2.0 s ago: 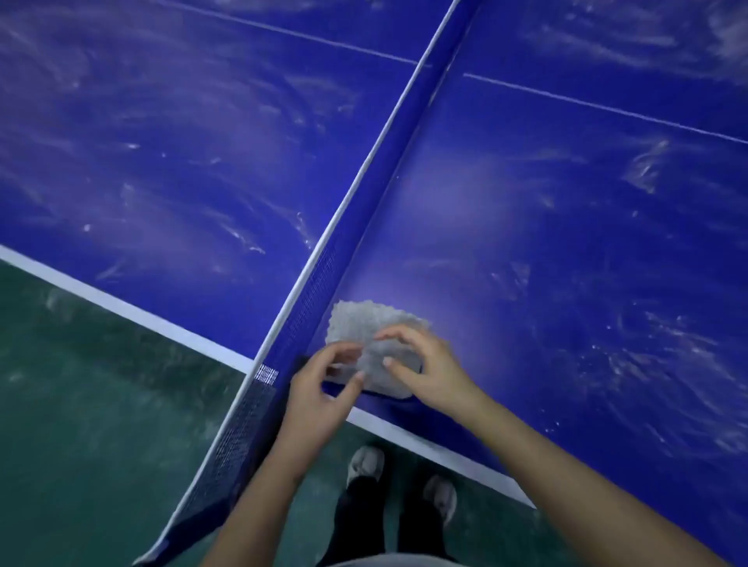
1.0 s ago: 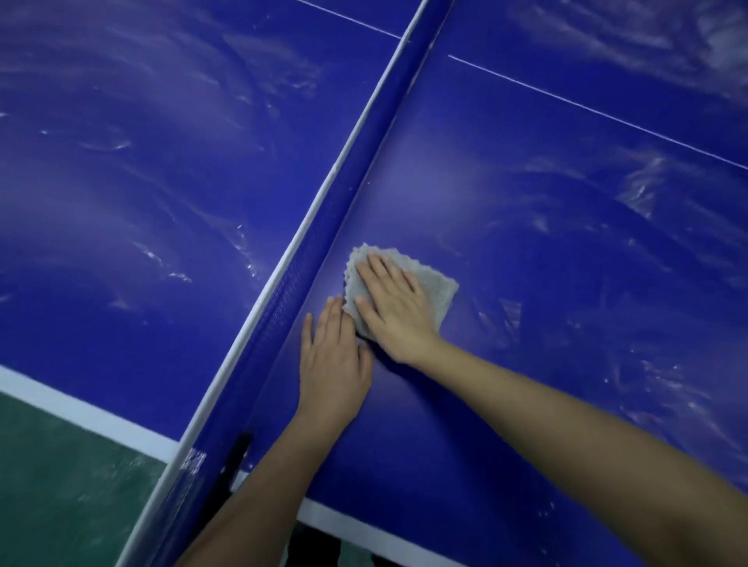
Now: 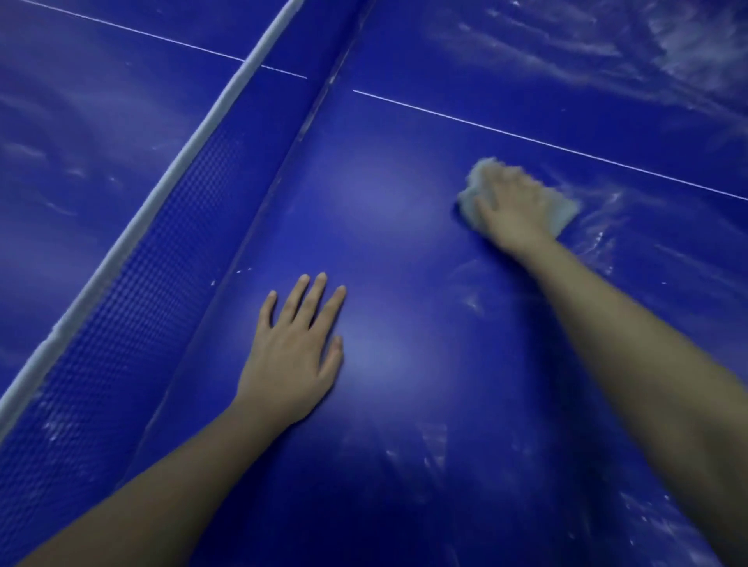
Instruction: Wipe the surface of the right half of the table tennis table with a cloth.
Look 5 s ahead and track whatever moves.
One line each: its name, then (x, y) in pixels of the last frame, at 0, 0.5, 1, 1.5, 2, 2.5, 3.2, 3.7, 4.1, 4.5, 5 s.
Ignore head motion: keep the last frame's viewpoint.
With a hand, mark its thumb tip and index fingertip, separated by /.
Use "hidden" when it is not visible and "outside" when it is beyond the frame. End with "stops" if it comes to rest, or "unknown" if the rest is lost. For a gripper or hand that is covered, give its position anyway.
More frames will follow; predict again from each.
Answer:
light gray cleaning cloth: (514, 205) (532, 190) (570, 220) (578, 290) (403, 519) outside outside outside (636, 471) (538, 400) (583, 421)
left hand: (338, 333)/(337, 288) (336, 332)/(338, 291) (338, 330)/(337, 286) (332, 333)/(338, 285) (331, 325)/(337, 283) (337, 329)/(337, 283) (336, 331)/(337, 284) (336, 334)/(335, 287) (336, 330)/(335, 284) (338, 334)/(335, 285) (354, 345)/(343, 295)
right hand: (480, 190)/(488, 173) (498, 182)/(504, 165) (536, 214)/(536, 185) (541, 277)/(559, 239) (346, 530)/(343, 456) outside outside outside (600, 430)/(636, 399) (491, 389)/(496, 337) (533, 417)/(524, 355)

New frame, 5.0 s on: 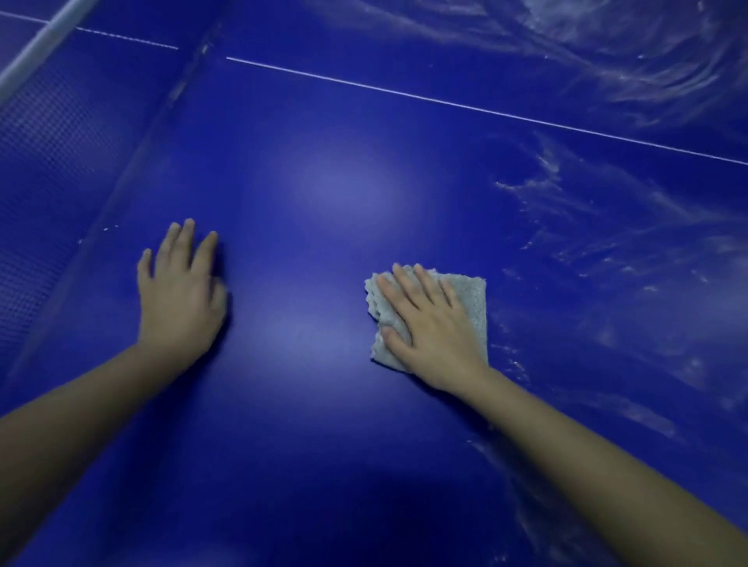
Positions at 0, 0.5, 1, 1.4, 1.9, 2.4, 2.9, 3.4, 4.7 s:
light gray cleaning cloth: (428, 323) (471, 260) (583, 183) (532, 147) (533, 343) (494, 392) (540, 393) outside (445, 565)
left hand: (218, 281)/(210, 241) (410, 303)/(402, 265) (408, 303)/(400, 270) (410, 303)/(401, 268) (412, 300)/(402, 263) stops
right hand: (383, 325)/(381, 276) (434, 253)/(437, 212) (558, 162)/(587, 155) (498, 147)/(507, 142) (493, 361)/(473, 317) (454, 396)/(437, 351) (498, 371)/(507, 327) outside/(459, 534) (392, 558)/(404, 483)

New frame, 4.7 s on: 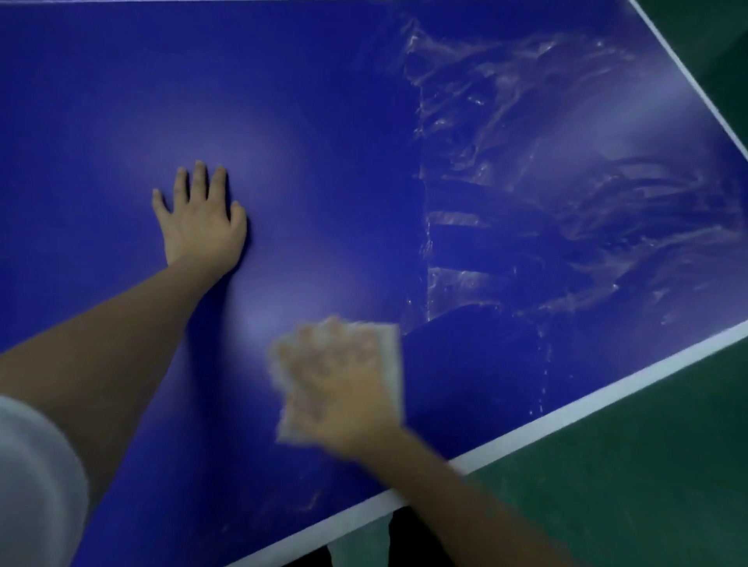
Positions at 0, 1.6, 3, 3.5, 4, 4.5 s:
light gray cleaning cloth: (338, 382) (473, 392) (360, 365) (318, 414) (440, 402) (447, 111)
right hand: (293, 396)/(287, 344) (445, 426)/(408, 407) (313, 375)/(304, 327) (290, 443)/(260, 414) (406, 426)/(376, 385) (418, 102)/(412, 81)

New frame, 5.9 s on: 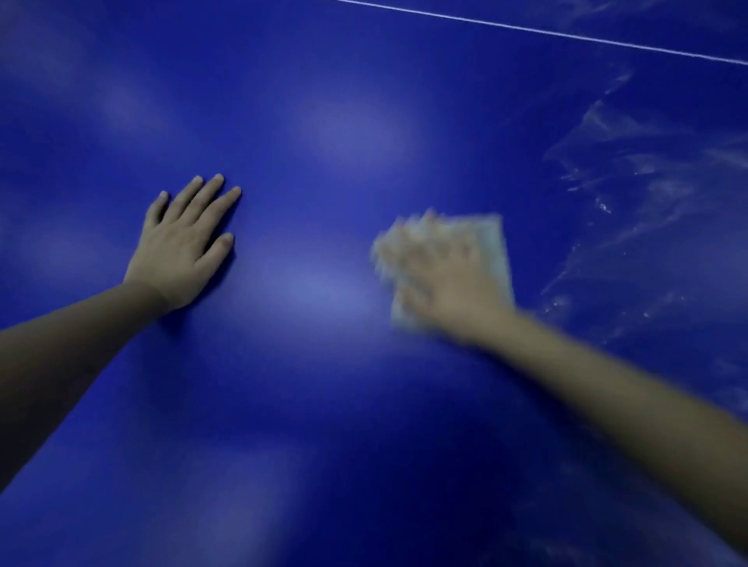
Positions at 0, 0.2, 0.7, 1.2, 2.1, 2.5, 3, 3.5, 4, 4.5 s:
light gray cleaning cloth: (446, 271) (556, 185) (446, 544) (603, 257) (591, 204) (712, 98) (627, 456) (654, 299) (670, 554) outside
left hand: (229, 230)/(232, 186) (228, 234)/(233, 188) (323, 255)/(329, 212) (440, 275)/(437, 221) (446, 263)/(426, 228) (446, 264)/(430, 227) (435, 269)/(428, 222) stops
right hand: (400, 283)/(390, 237) (519, 165)/(527, 132) (394, 557)/(381, 486) (563, 237)/(569, 199) (554, 205)/(534, 171) (682, 88)/(664, 86) (582, 453)/(547, 419) (621, 288)/(616, 240) (620, 519)/(621, 457) outside/(555, 566)

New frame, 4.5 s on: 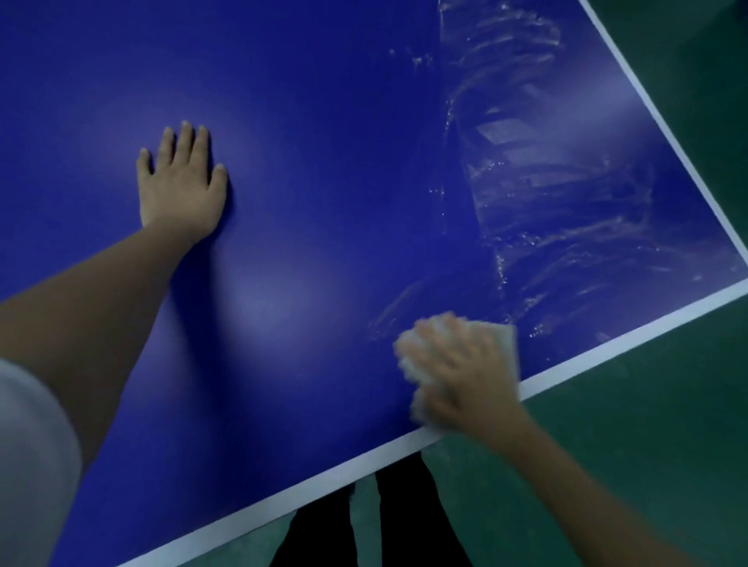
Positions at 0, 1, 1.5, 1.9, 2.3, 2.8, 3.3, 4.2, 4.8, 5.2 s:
light gray cleaning cloth: (458, 372) (408, 298) (426, 238) (467, 23) (411, 140) (443, 111) (465, 184) (426, 400) (404, 309) (458, 69)
left hand: (216, 163)/(196, 126) (217, 165)/(198, 128) (217, 166)/(196, 132) (214, 169)/(199, 137) (198, 203)/(179, 175) (213, 168)/(197, 138) (216, 164)/(196, 128) (214, 164)/(201, 130) (217, 167)/(201, 136) (221, 165)/(202, 138)
right hand: (423, 387)/(410, 340) (366, 293)/(366, 252) (398, 245)/(377, 215) (441, 1)/(438, 5) (393, 163)/(358, 145) (418, 110)/(398, 90) (432, 179)/(422, 149) (395, 432)/(358, 384) (375, 332)/(343, 294) (430, 64)/(424, 61)

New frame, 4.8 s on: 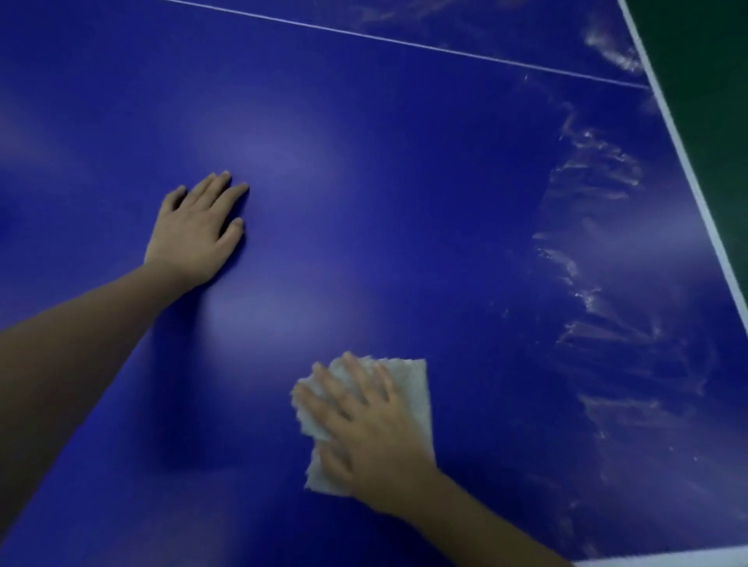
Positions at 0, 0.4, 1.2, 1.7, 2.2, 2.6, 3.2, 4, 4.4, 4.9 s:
light gray cleaning cloth: (365, 424) (514, 185) (540, 421) (578, 321) (578, 518) (522, 531) (558, 368) (555, 163) (530, 141) (648, 119)
left hand: (237, 219)/(238, 184) (240, 218)/(238, 185) (451, 240)/(439, 200) (457, 245)/(452, 207) (459, 246)/(452, 207) (462, 248)/(454, 209) (469, 248)/(452, 208) (465, 241)/(449, 211) (466, 241)/(447, 211) (452, 246)/(437, 217)
right hand: (323, 439)/(307, 383) (486, 174)/(483, 167) (496, 436)/(480, 379) (548, 306)/(553, 272) (552, 502)/(530, 466) (481, 515)/(483, 453) (526, 376)/(507, 332) (530, 157)/(516, 142) (510, 125)/(520, 102) (631, 100)/(628, 91)

